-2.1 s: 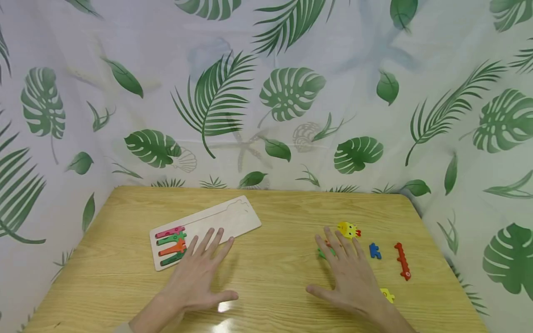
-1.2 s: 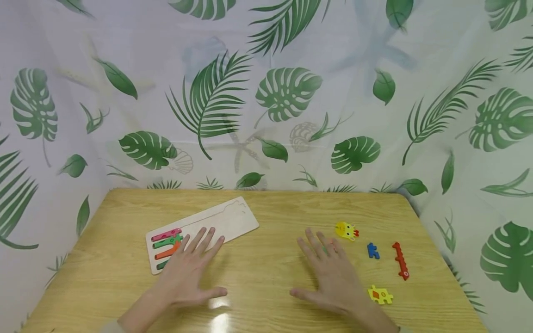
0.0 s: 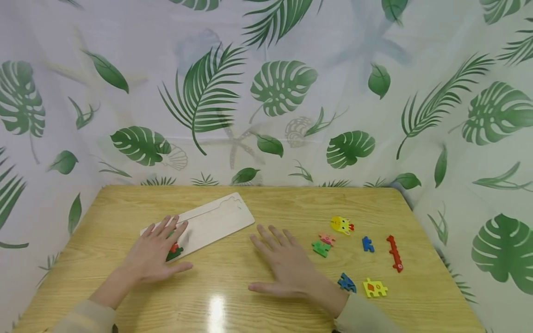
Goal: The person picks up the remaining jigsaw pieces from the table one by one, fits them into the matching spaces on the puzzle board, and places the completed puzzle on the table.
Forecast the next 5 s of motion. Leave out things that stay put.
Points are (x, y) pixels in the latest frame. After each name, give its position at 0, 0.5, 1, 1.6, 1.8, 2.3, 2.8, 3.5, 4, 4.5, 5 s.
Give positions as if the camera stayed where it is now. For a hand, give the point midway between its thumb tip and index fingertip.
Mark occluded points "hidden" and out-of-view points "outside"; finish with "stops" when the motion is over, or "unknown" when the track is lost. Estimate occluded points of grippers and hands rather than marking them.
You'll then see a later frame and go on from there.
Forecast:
wooden giraffe puzzle board: (198, 229) (198, 229) (198, 229) (198, 228) (198, 228) (201, 230) (208, 231) (216, 234) stops
left hand: (204, 236) (199, 235) (195, 235) (194, 236) (194, 236) (196, 238) (201, 240) (207, 247) (209, 252) (210, 256) (210, 259)
right hand: (259, 251) (244, 248) (239, 243) (238, 241) (238, 242) (241, 241) (247, 239) (253, 237) (254, 234) (251, 229) (245, 228)

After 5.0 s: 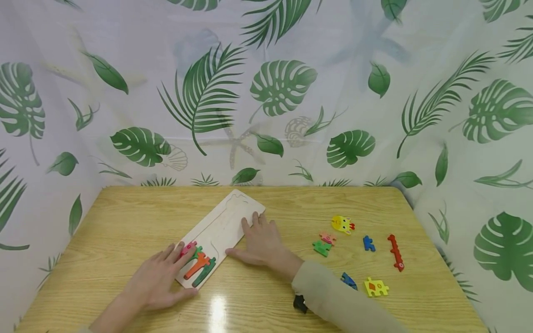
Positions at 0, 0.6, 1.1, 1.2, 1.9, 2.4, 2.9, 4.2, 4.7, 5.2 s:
wooden giraffe puzzle board: (218, 238) (218, 238) (221, 240) (222, 240) (228, 245) (231, 249) (232, 251) (238, 253) (243, 254) (246, 253)
left hand: (211, 259) (212, 257) (210, 253) (211, 253) (216, 251) (219, 256) (223, 260) (229, 267) (233, 268) (239, 269)
right hand: (246, 228) (246, 229) (249, 229) (250, 230) (255, 232) (258, 234) unknown

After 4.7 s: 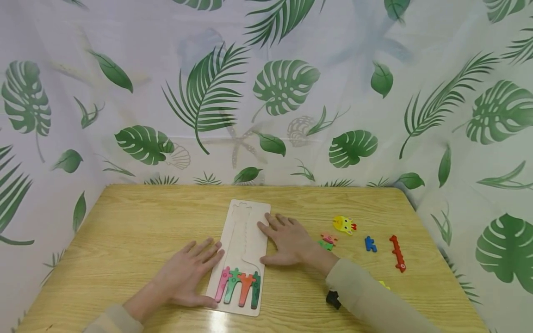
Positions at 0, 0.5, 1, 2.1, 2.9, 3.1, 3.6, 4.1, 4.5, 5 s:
wooden giraffe puzzle board: (244, 253) (248, 251) (253, 251) (264, 249) (270, 248) stops
left hand: (235, 267) (241, 268) (247, 268) (259, 265) (265, 264) stops
right hand: (267, 233) (272, 233) (277, 232) (286, 230) unknown

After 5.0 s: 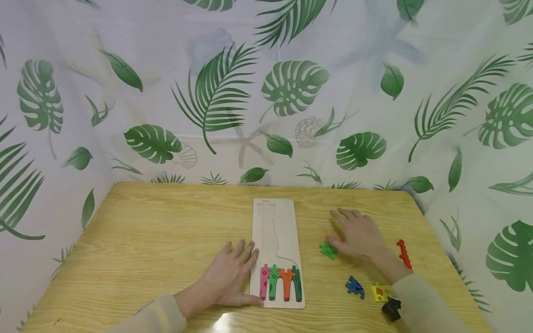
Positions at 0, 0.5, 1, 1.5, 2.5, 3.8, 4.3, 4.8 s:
right hand: (331, 218) (341, 219) (346, 220) (347, 222) (343, 219) (345, 218) (343, 218) (339, 216)

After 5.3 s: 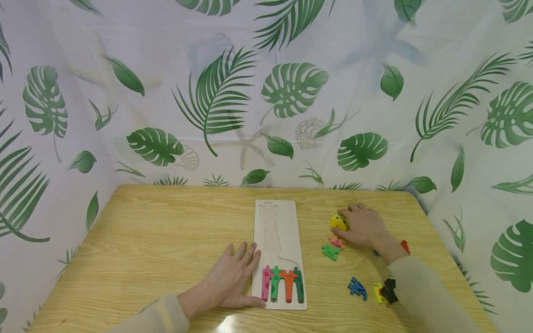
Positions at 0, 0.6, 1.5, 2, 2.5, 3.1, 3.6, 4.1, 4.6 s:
yellow giraffe head piece: (340, 222) (338, 221) (323, 219) (309, 218) (299, 218) (289, 217) (280, 218) (275, 217) (273, 215)
right hand: (338, 216) (337, 215) (322, 215) (310, 214) (301, 213) (292, 213) (282, 213) (279, 213) (276, 211)

